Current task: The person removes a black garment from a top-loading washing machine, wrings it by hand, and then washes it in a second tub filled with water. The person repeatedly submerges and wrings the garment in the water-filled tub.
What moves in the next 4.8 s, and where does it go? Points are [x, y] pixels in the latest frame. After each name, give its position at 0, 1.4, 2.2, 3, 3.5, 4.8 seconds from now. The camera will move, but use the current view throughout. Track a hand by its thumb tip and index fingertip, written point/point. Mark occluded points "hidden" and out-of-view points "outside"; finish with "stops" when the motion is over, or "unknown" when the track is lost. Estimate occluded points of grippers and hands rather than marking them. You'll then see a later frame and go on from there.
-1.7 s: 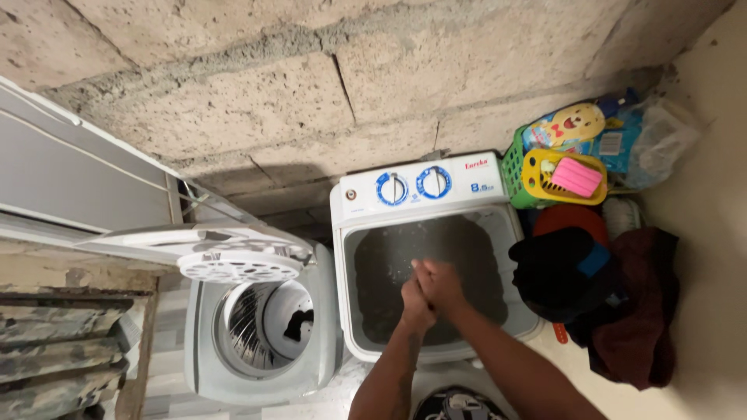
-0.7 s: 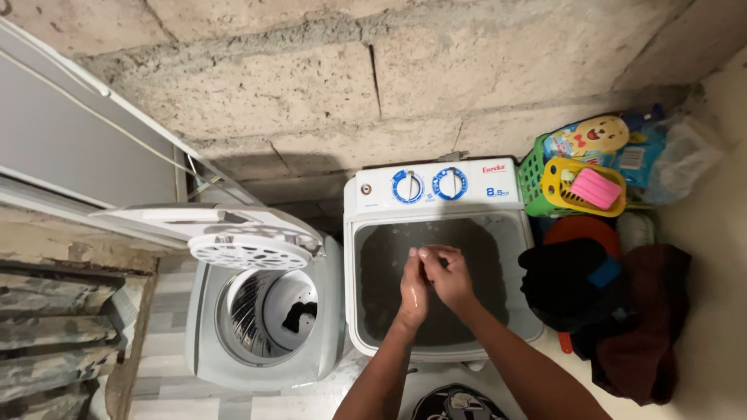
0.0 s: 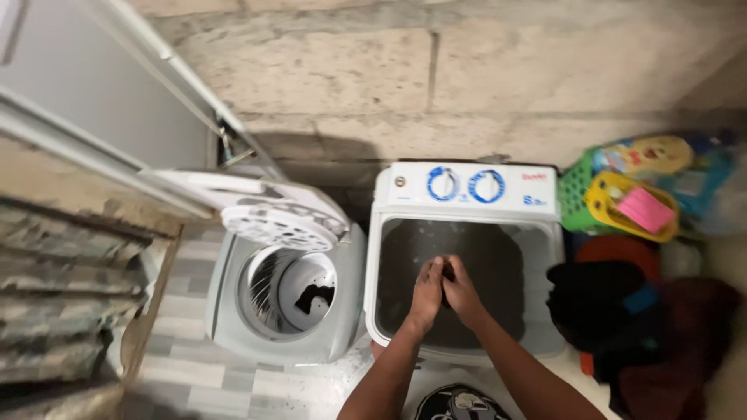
small black sock: [600, 278] [600, 278] [589, 280] [449, 290] [438, 321] [463, 288]
left hand: [435, 261]/[441, 260] [482, 300]/[479, 296] [530, 281]/[536, 275] [439, 298]/[433, 285] [422, 304]/[420, 297] [459, 297]/[460, 271]
right hand: [442, 270]/[439, 262] [563, 289]/[570, 279] [585, 292]/[585, 287] [460, 294]/[461, 285] [438, 310]/[437, 310] [473, 256]/[482, 266]

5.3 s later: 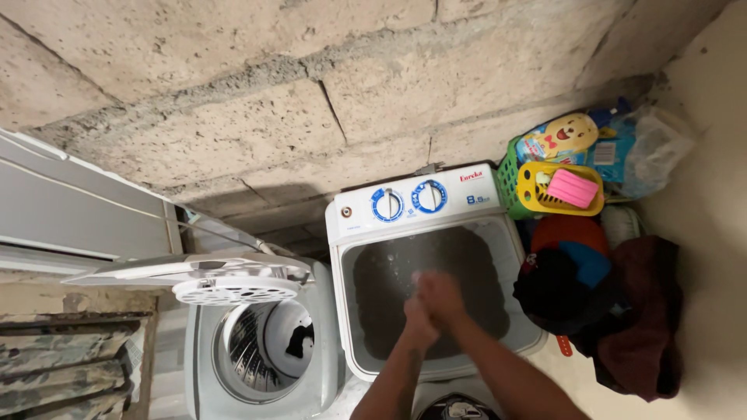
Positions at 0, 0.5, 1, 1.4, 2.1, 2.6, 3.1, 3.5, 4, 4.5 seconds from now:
small black sock: [430, 310] [431, 293] [435, 306] [413, 331] [425, 317] [432, 311] [439, 290] [432, 296] [424, 290] [425, 288]
left hand: [419, 284]/[438, 288] [417, 281]/[420, 294] [403, 317]/[400, 316] [396, 305]/[397, 304] [418, 279]/[436, 282] [420, 280]/[430, 292] [435, 305]/[433, 290] [429, 311]/[434, 280] [426, 289]/[422, 281] [427, 292]/[422, 273]
right hand: [419, 274]/[419, 280] [436, 270]/[445, 271] [438, 327]/[437, 326] [429, 327]/[422, 324] [416, 288]/[415, 289] [428, 270]/[435, 283] [449, 277]/[452, 276] [451, 294]/[446, 285] [436, 294]/[433, 287] [439, 294]/[437, 282]

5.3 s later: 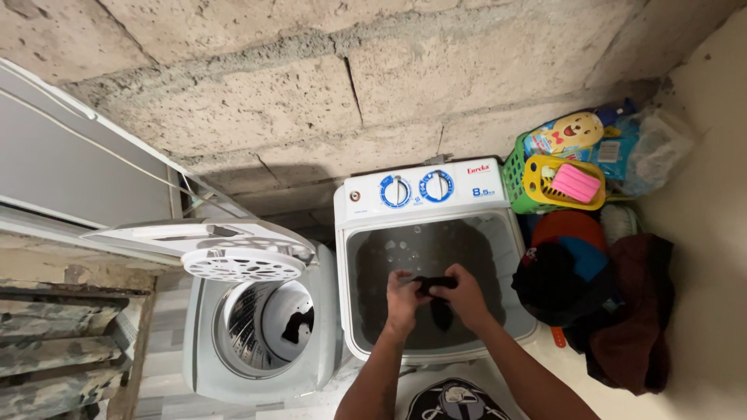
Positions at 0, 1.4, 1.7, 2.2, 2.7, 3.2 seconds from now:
small black sock: [438, 294] [447, 287] [453, 289] [463, 290] [483, 276] [603, 250]
left hand: [418, 282]/[411, 272] [437, 287]/[428, 270] [447, 288]/[438, 267] [452, 289]/[444, 266] [476, 280]/[469, 252] [447, 279]/[444, 267]
right hand: [435, 289]/[446, 284] [449, 290]/[449, 266] [460, 282]/[456, 268] [466, 285]/[465, 265] [493, 281]/[488, 262] [602, 254]/[602, 237]

